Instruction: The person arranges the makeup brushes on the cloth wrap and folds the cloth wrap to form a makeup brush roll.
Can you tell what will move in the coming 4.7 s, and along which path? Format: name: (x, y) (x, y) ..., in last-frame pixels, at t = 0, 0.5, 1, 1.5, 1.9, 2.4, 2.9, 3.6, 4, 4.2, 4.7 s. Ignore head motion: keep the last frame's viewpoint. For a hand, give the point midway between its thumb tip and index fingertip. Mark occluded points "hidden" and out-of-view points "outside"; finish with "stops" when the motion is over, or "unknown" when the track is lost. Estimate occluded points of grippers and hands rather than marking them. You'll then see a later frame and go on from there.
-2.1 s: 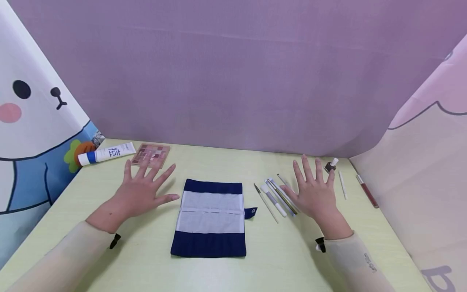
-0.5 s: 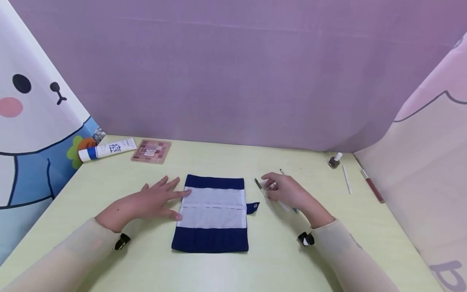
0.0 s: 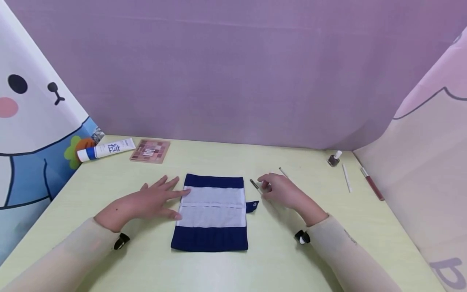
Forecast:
thin cream brush with dark tip: (263, 197) (264, 196) (265, 194) (266, 188) (260, 183) (238, 176) (210, 176) (198, 178) (195, 184) (194, 188) (193, 194)
right hand: (260, 188) (259, 191) (259, 189) (260, 181) (254, 174) (233, 167) (210, 165) (198, 170) (194, 174) (193, 175) (190, 179)

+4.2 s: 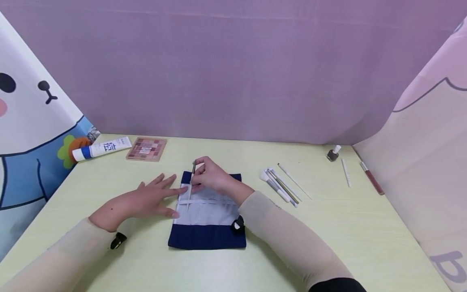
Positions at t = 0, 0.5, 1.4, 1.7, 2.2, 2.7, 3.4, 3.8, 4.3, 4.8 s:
thin cream brush with dark tip: (191, 186) (190, 192) (187, 207) stops
right hand: (190, 173) (188, 178) (186, 187) (186, 191) (191, 181) (221, 166) (265, 165) (270, 173) (268, 179) (266, 182)

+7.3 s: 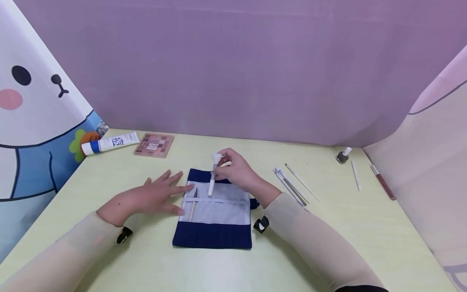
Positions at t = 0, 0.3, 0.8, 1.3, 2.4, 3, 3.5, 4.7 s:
fluffy white makeup brush: (213, 175) (212, 177) (213, 180) (210, 191) (207, 207) stops
right hand: (213, 164) (211, 167) (212, 172) (210, 180) (208, 196) (220, 174) (259, 157) (279, 175)

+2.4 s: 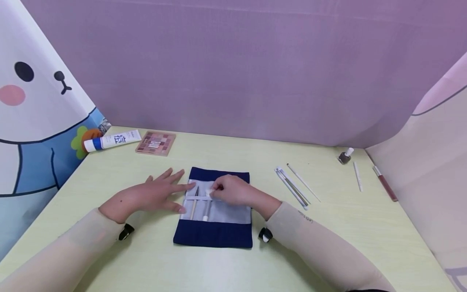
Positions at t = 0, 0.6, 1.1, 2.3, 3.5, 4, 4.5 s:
slim pale blue makeup brush: (291, 190) (291, 190) (291, 190) (291, 190) (288, 189) (288, 188) (279, 185)
right hand: (210, 195) (222, 173) (261, 156) (281, 175) (277, 181) (276, 179) (270, 171)

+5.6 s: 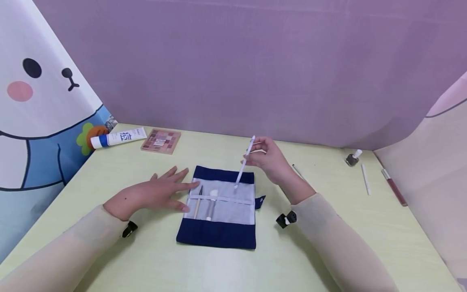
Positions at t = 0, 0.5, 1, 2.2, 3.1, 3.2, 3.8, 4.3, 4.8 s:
slim pale blue makeup brush: (244, 162) (234, 172) (231, 176) (226, 191) (224, 195) (224, 196) (223, 201) stops
right hand: (247, 150) (237, 161) (234, 166) (228, 176) (226, 179) (226, 180) (224, 188) (223, 190) (235, 173)

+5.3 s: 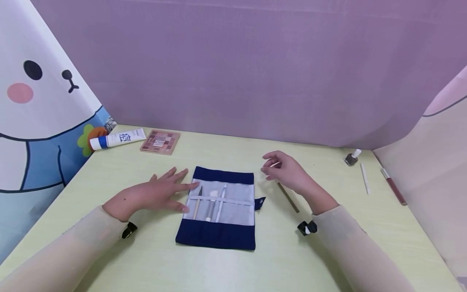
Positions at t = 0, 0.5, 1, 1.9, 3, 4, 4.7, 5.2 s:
slim gold makeup brush: (285, 192) (285, 192) (285, 192) (286, 193) (287, 187) (274, 166) (253, 165) (240, 173)
right hand: (261, 165) (278, 170) (280, 177) (277, 186) (277, 181) (273, 160) (253, 160) (241, 165)

